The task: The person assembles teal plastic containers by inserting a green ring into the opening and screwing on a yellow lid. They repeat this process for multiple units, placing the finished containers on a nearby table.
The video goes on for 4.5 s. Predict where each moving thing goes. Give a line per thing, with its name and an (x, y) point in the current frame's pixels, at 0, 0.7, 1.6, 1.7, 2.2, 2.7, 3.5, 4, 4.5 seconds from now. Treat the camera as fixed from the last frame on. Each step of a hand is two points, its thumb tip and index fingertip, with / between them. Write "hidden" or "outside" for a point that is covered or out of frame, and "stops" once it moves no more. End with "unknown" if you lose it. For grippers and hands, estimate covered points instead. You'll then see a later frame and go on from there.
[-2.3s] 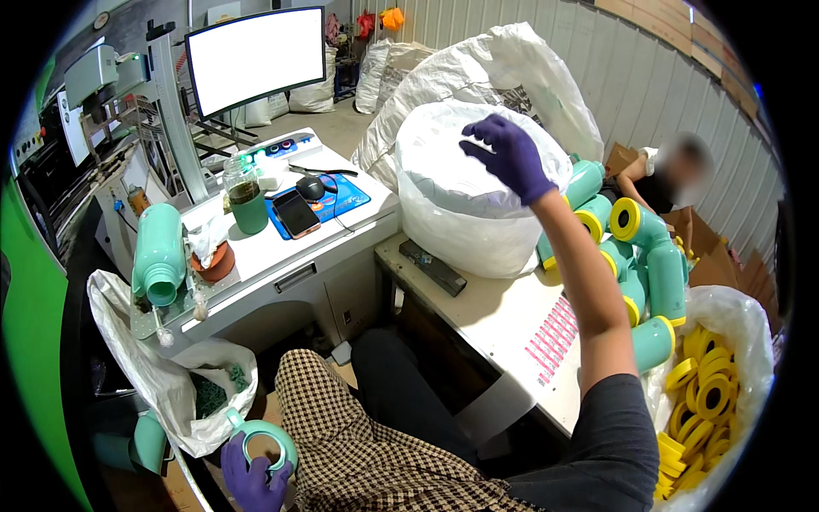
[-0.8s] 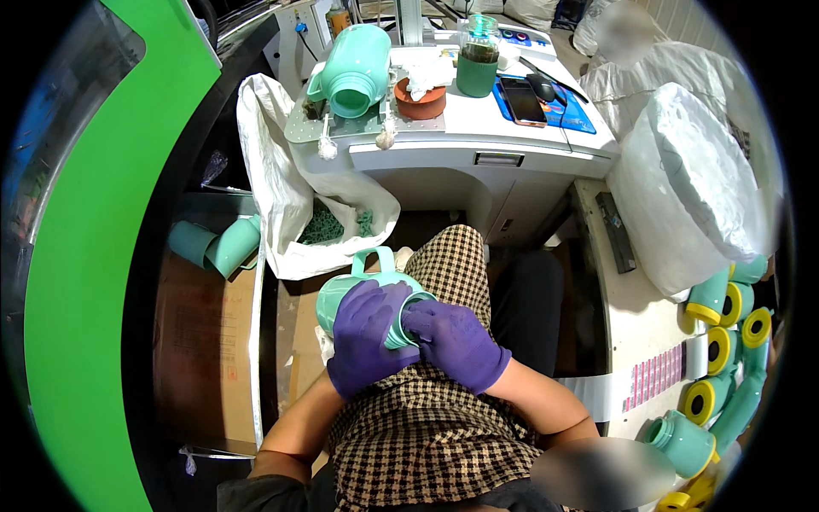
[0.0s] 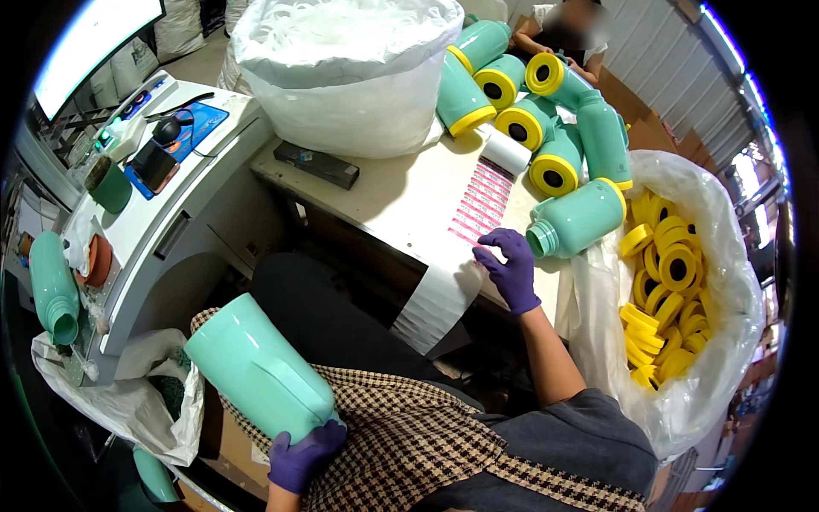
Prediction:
teal plastic jug with handle: (262, 371) (266, 365) (206, 405) (190, 429) (109, 488) (47, 286) (51, 294) stops
teal plastic jug with handle: (54, 285) (54, 285) (54, 285) (54, 285) (59, 332) (309, 412) (270, 458) (287, 421) (214, 376)
red and white barcode sticker: (476, 246) (393, 275) (164, 363) hidden hidden hidden hidden hidden hidden
left hand: (296, 428)/(313, 424) (303, 423)/(326, 417) (280, 470)/(238, 452) (245, 490)/(198, 484) outside (83, 305)/(55, 313) (196, 403)/(149, 332) (254, 452)/(203, 391) (152, 430)/(130, 416)
right hand: (477, 253)/(484, 243) (407, 272)/(406, 269) (217, 262)/(214, 221) (178, 274)/(161, 236) (108, 343)/(97, 340) (391, 379)/(383, 341) (339, 449)/(318, 427) (354, 387)/(322, 363) (639, 217)/(655, 224)

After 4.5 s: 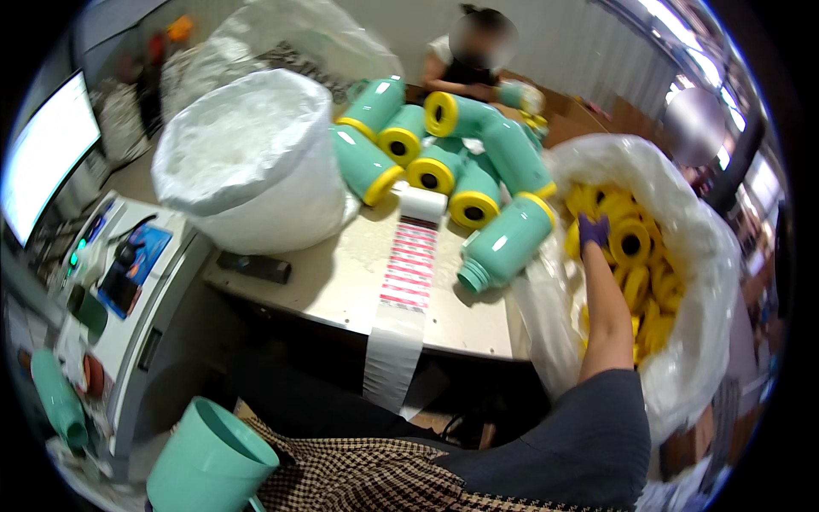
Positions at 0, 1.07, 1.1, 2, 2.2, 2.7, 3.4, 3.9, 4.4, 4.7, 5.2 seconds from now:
teal plastic jug with handle: (211, 463) (209, 464) (206, 468) (272, 351) (392, 157) hidden hidden hidden hidden hidden (407, 130)
yellow screw lid: hidden (198, 406) (195, 409) (352, 245) (375, 225) hidden hidden hidden hidden hidden (403, 147)
left hand: outside/(146, 505) outside/(199, 496) outside/(199, 498) (227, 503)/(186, 475) (271, 490)/(243, 465) outside outside outside unknown
right hand: (574, 211)/(593, 210) (257, 425)/(213, 371) (257, 427)/(213, 375) (373, 323)/(334, 313) (407, 211)/(391, 205) (356, 212)/(324, 209) (235, 384)/(223, 385) (241, 409)/(229, 400) (247, 443)/(230, 431) (216, 484)/(189, 450) outside/(183, 495)

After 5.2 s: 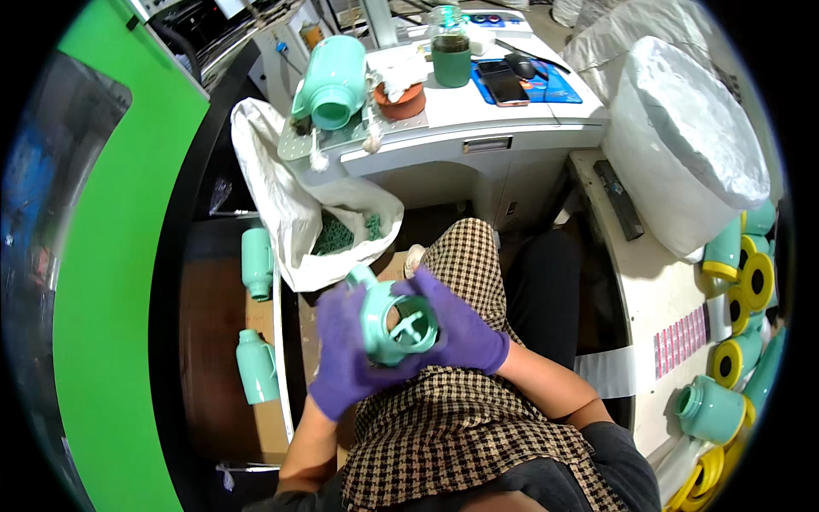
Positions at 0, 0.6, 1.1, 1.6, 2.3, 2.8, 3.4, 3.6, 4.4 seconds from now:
teal plastic jug with handle: (394, 320) (349, 327) (361, 328) (353, 350) (387, 330) (378, 329) (367, 305) (353, 306) (429, 285)
teal plastic sprue: (408, 328) (446, 327) (433, 346) (368, 229) hidden hidden hidden hidden hidden
left hand: (404, 362)/(351, 287) (447, 364)/(423, 314) (437, 350)/(415, 306) (408, 368)/(360, 337) (388, 351)/(363, 345) (387, 347)/(361, 336) (421, 330)/(374, 276) (421, 333)/(401, 282) (420, 353)/(417, 326)
right hand: (405, 367)/(412, 263) (429, 378)/(428, 348) (439, 357)/(433, 346) (402, 288)/(372, 261) (687, 123)/(692, 111) (701, 129)/(704, 134) (408, 332)/(397, 322) (417, 327)/(403, 320) (477, 359)/(475, 340)

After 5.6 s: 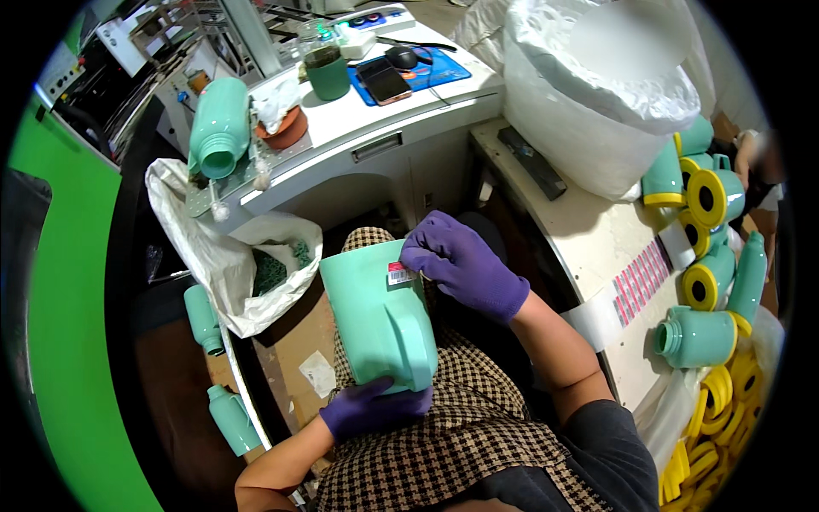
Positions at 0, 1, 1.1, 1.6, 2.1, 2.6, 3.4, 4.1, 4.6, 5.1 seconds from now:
teal plastic jug with handle: (220, 125) (221, 116) (216, 132) (428, 341) (386, 398) (412, 453) (392, 315) (423, 315) (394, 325) (448, 303)
teal plastic jug with handle: (380, 320) (202, 338) (174, 330) (210, 135) (206, 133) (222, 123) stops
yellow screw lid: hidden hidden hidden hidden hidden hidden (708, 395) (612, 200) (624, 225) (538, 275)
yellow screw lid: hidden hidden hidden hidden hidden hidden (718, 385) (629, 195) (633, 220) (664, 304)
left hand: (381, 374)/(420, 380) (212, 421)/(187, 412) (206, 407)/(172, 404) (249, 172)/(220, 156) (241, 163)/(207, 151) (420, 435)/(431, 355) (287, 327)/(281, 301) (293, 321)/(307, 302) (275, 339)/(292, 322) (298, 307)/(320, 295)
right hand: (413, 265)/(416, 257) (245, 165)/(237, 162) (254, 171)/(250, 167) (541, 345)/(540, 320) (474, 405)/(474, 375) (417, 427)/(413, 355) (697, 403)/(700, 402) (621, 239)/(647, 199) (647, 242)/(638, 225) (539, 334)/(545, 264)

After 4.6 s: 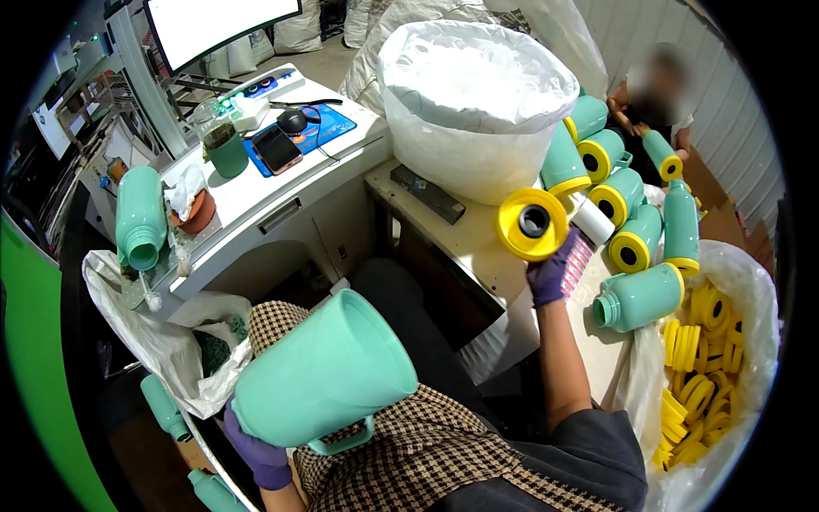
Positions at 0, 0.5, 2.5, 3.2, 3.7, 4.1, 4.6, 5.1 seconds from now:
teal plastic jug with handle: (324, 375) (344, 347) hidden hidden (659, 200) stops
teal plastic jug with handle: (215, 493) (215, 493) (215, 493) (182, 465) (261, 413) (267, 417) (270, 413) (266, 407)
yellow screw lid: (531, 225) (429, 302) hidden hidden (659, 220) stops
yellow screw lid: (540, 218) (596, 282) stops
left hand: (229, 409)/(240, 391) (240, 376)/(257, 362) (248, 442)/(250, 436) (193, 476)/(195, 472) (225, 466)/(211, 454) (326, 430)/(262, 394) (333, 420)/(285, 397) (349, 418)/(321, 387)
right hand: (558, 234)/(546, 220) (453, 353)/(445, 288) (643, 241)/(631, 221) (427, 287)/(414, 261) (303, 441)/(273, 384) (320, 439)/(288, 421) (332, 446)/(300, 415) (355, 439)/(327, 416)

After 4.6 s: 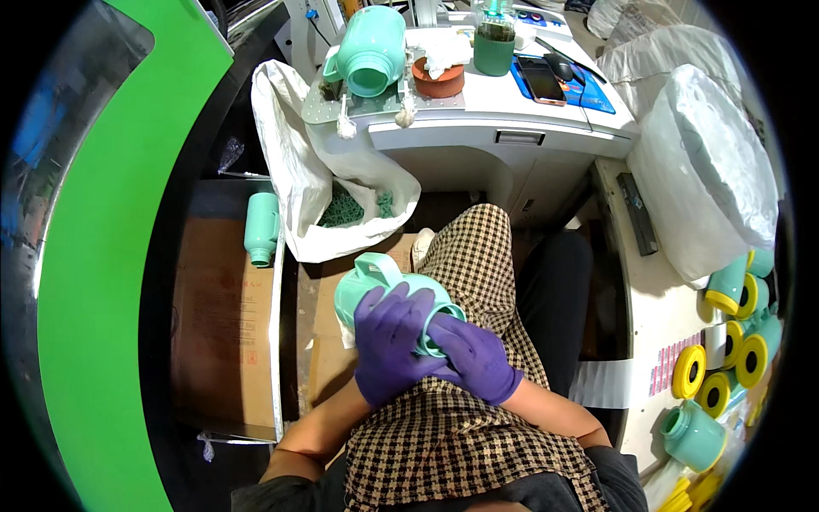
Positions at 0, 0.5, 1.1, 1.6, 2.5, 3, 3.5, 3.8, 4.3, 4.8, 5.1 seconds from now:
teal plastic jug with handle: (390, 305) (383, 298) (372, 299) (378, 277) (446, 291) (420, 290) (395, 282) (410, 279) (415, 285) (399, 276) (400, 281)
translucent white ring: hidden hidden hidden hidden hidden hidden hidden (631, 188) (472, 291) hidden hidden
left hand: (450, 345)/(428, 298) (466, 351)/(465, 308) (466, 346)/(480, 317) (439, 315)/(453, 294) (411, 320)/(390, 316) (411, 311)/(392, 286) (408, 316)/(370, 265) (423, 302)/(388, 255) (428, 310)/(394, 262) (438, 315)/(436, 267) (448, 318)/(432, 270)
right hand: (430, 368)/(428, 323) (450, 373)/(441, 337) (467, 354)/(467, 333) (425, 365)/(412, 328) (740, 170)/(743, 165) unknown

